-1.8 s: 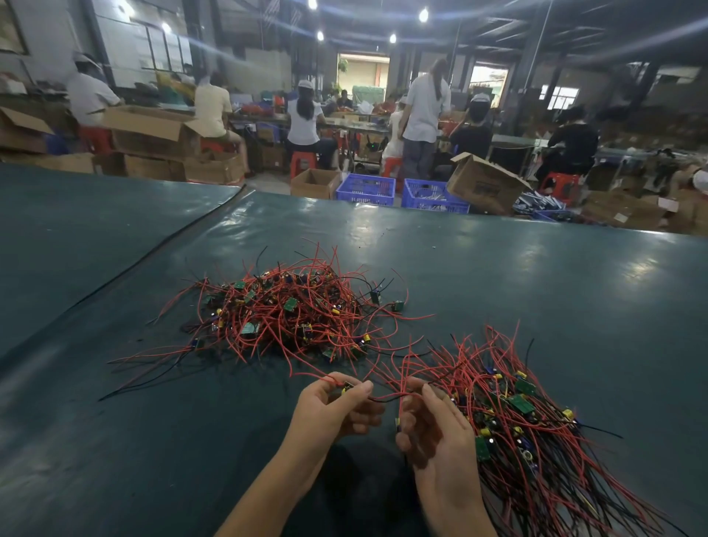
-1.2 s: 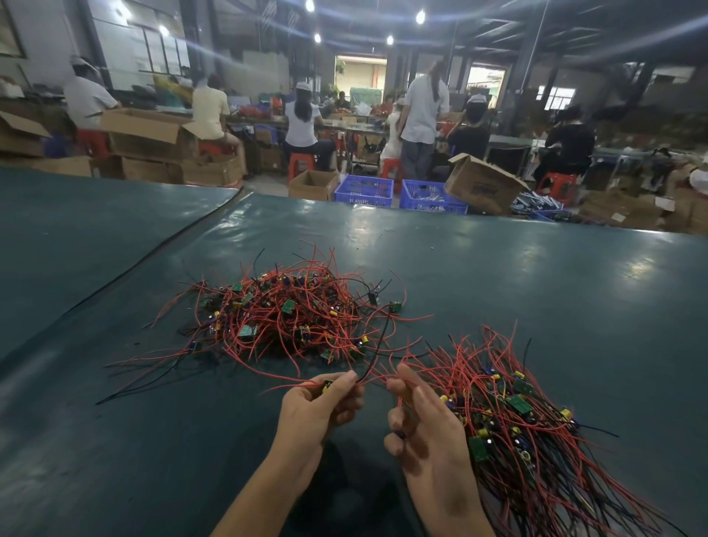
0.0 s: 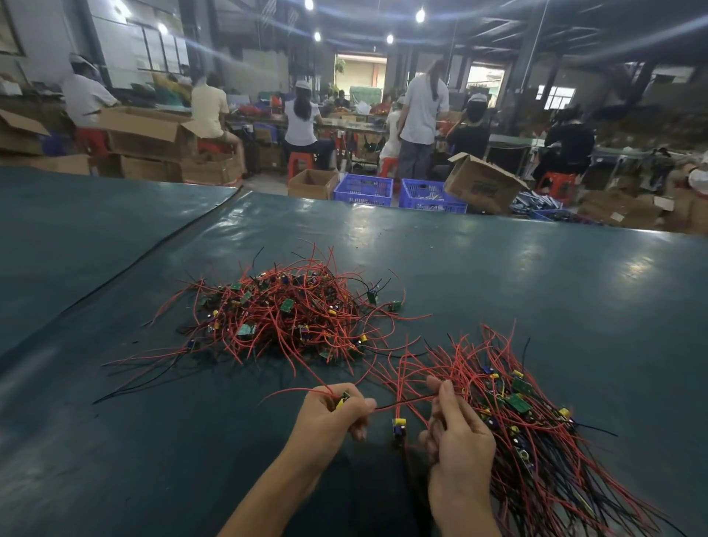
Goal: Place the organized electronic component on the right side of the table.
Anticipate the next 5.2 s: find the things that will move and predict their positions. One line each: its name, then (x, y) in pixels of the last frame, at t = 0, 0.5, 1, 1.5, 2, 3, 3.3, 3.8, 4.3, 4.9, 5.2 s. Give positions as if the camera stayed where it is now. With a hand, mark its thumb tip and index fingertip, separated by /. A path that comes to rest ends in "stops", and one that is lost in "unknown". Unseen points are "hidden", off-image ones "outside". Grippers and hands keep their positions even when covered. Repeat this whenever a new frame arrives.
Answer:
small circuit board with red and black wires: (343, 401) (356, 411) (346, 404) (347, 408) (350, 403) (368, 395) (344, 366) (334, 361) (379, 393) (392, 391) (395, 392)
left hand: (376, 405)/(366, 426) (392, 409)/(385, 432) (379, 404)/(366, 433) (380, 404)/(370, 434) (379, 390)/(381, 425) (397, 406)/(393, 392) (359, 375)/(363, 369) (350, 367)/(351, 342) (380, 401)/(385, 367) (388, 401)/(386, 418) (389, 396)/(397, 410)
right hand: (442, 383)/(422, 380) (396, 387)/(377, 395) (436, 381)/(414, 390) (403, 387)/(406, 404) (406, 384)/(396, 398) (402, 386)/(382, 394) (382, 392)/(360, 417) (386, 397)/(372, 400) (383, 407)/(375, 382) (408, 384)/(394, 383) (413, 382)/(397, 385)

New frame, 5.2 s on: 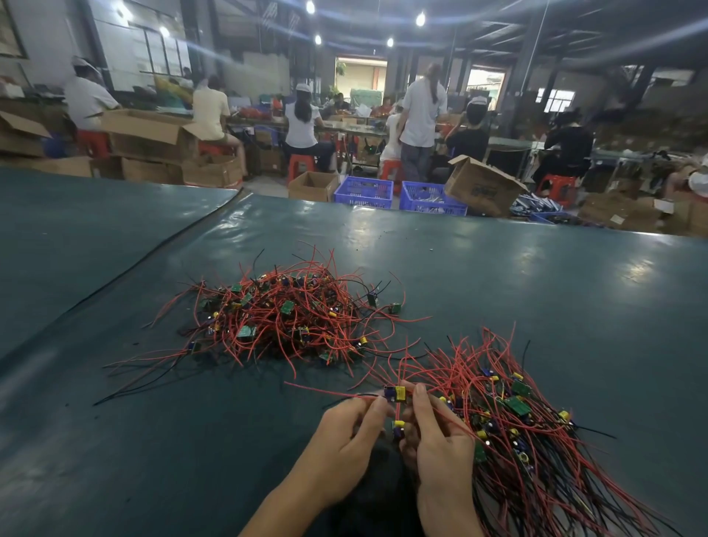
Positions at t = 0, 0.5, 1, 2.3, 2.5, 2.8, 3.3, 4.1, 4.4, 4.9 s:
small circuit board with red and black wires: (395, 394) (386, 395) (363, 383) (375, 398) (378, 399) (354, 390) (368, 395) (355, 392) (350, 371) (358, 375)
left hand: (388, 398)/(397, 412) (380, 391)/(396, 396) (356, 377)/(372, 384) (388, 400)/(389, 394) (388, 402)/(391, 392) (370, 389)/(374, 385) (383, 397)/(384, 390) (364, 385)/(363, 380) (340, 371)/(354, 365) (347, 376)/(359, 355)
right hand: (412, 384)/(396, 387) (392, 393)/(382, 408) (413, 386)/(402, 389) (386, 397)/(374, 401) (392, 391)/(382, 396) (436, 386)/(426, 385) (389, 390)/(379, 396) (449, 382)/(432, 380) (400, 389)/(387, 397) (390, 390)/(374, 401)

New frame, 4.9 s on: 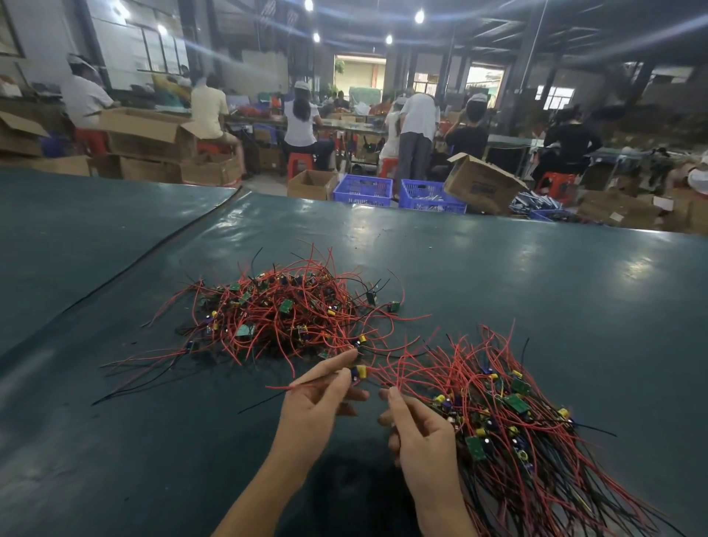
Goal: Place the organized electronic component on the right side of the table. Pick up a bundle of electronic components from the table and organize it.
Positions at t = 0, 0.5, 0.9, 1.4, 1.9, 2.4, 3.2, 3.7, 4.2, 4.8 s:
small circuit board with red and black wires: (357, 373) (438, 404) (433, 426) (403, 433) (408, 425) stops
small circuit board with red and black wires: hidden hidden hidden hidden hidden (354, 379) (359, 400) (363, 408) stops
left hand: (346, 374)/(358, 353) (395, 422)/(399, 361) (324, 395)/(311, 354) (305, 378)/(290, 349) (346, 379)/(344, 407) (366, 391)/(364, 447) (351, 382)/(356, 378) (369, 392)/(371, 387) (376, 409)/(390, 396) (367, 394)/(375, 410)
right hand: (389, 388)/(373, 399) (442, 381)/(423, 384) (408, 400)/(405, 393) (374, 413)/(370, 411) (369, 412)/(376, 381) (363, 431)/(356, 390) (380, 403)/(371, 403) (379, 404)/(368, 407) (388, 401)/(382, 388) (397, 399)/(374, 412)

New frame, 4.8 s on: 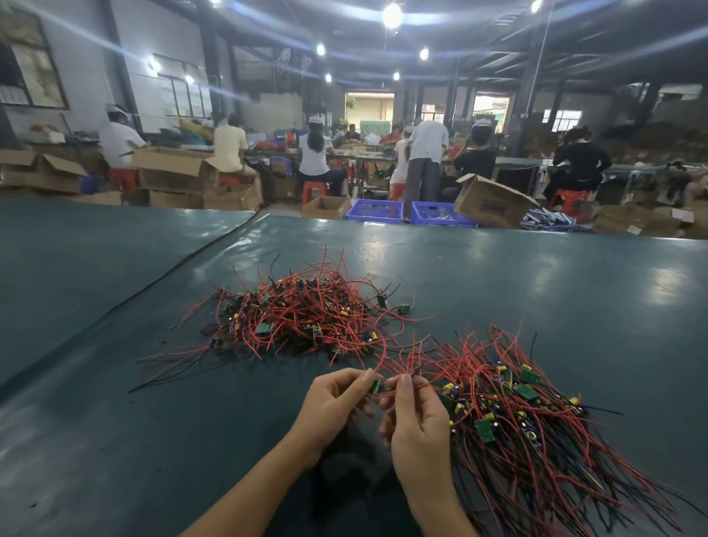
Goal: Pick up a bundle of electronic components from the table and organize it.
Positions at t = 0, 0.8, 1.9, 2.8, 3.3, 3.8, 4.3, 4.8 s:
small circuit board with red and black wires: (376, 385) (372, 397) (364, 406) (381, 379) (365, 375) (381, 397) (375, 398) (362, 387)
left hand: (376, 372)/(385, 390) (379, 405)/(368, 395) (377, 385)/(369, 444) (349, 362)/(368, 406) (349, 374)/(369, 380) (372, 387)/(378, 388) (377, 379)/(376, 420) (359, 373)/(368, 402)
right hand: (404, 376)/(383, 389) (374, 383)/(366, 389) (422, 370)/(407, 371) (435, 361)/(409, 363) (353, 392)/(350, 379) (390, 370)/(357, 387) (395, 369)/(367, 383) (378, 374)/(360, 414)

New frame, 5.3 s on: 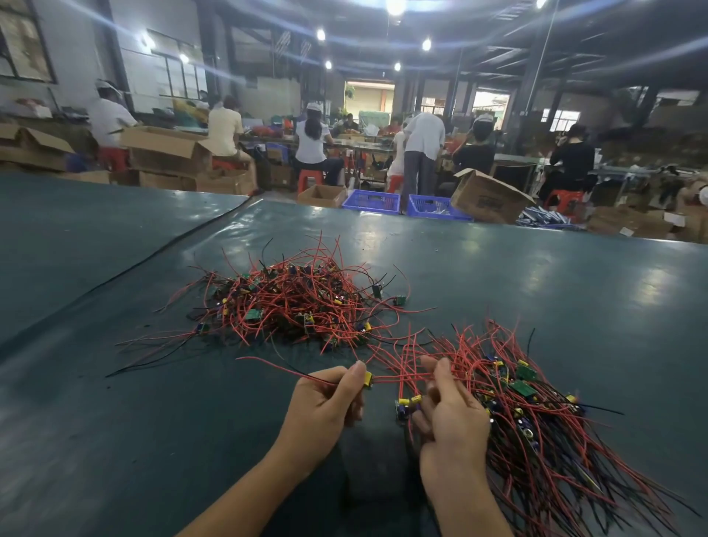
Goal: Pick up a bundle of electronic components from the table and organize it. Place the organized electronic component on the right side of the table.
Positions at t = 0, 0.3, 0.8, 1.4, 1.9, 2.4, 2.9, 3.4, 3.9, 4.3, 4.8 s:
small circuit board with red and black wires: (364, 380) (357, 380) (455, 373) (485, 382) stops
small circuit board with red and black wires: hidden hidden hidden hidden hidden (316, 354) (355, 376) (334, 352) (348, 356) (337, 358) (334, 351)
left hand: (363, 364)/(362, 406) (352, 365)/(361, 406) (342, 359)/(368, 414) (279, 348)/(268, 328) (280, 342)/(277, 327) (365, 385)/(356, 400) (342, 358)/(340, 413) (332, 355)/(343, 352) (343, 361)/(348, 350) (329, 362)/(342, 353) (326, 353)/(340, 344)
right hand: (439, 358)/(417, 360) (416, 353)/(401, 373) (472, 359)/(432, 377) (442, 365)/(436, 367) (436, 365)/(426, 373) (388, 367)/(373, 377) (382, 380)/(370, 372) (401, 367)/(381, 360) (382, 365)/(427, 352) (363, 381)/(371, 368) (368, 372)/(345, 405)

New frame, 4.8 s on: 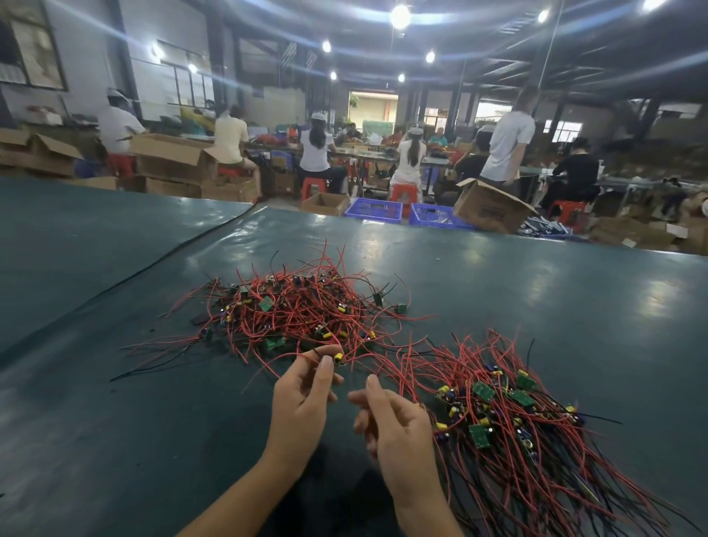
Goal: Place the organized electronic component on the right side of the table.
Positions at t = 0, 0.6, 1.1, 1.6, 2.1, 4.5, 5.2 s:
small circuit board with red and black wires: (335, 358) (363, 384) (339, 398) (340, 395) (350, 404) (365, 408) (358, 393)
left hand: (328, 359)/(341, 351) (356, 377)/(358, 381) (367, 374)/(377, 400) (364, 385)/(361, 416) (375, 396)/(374, 425) (378, 389)/(385, 427) (373, 379)/(375, 418)
right hand: (368, 379)/(345, 411) (370, 381)/(366, 392) (364, 388)/(356, 393) (428, 368)/(419, 367) (402, 375)/(386, 380) (373, 376)/(361, 396) (375, 370)/(353, 386)

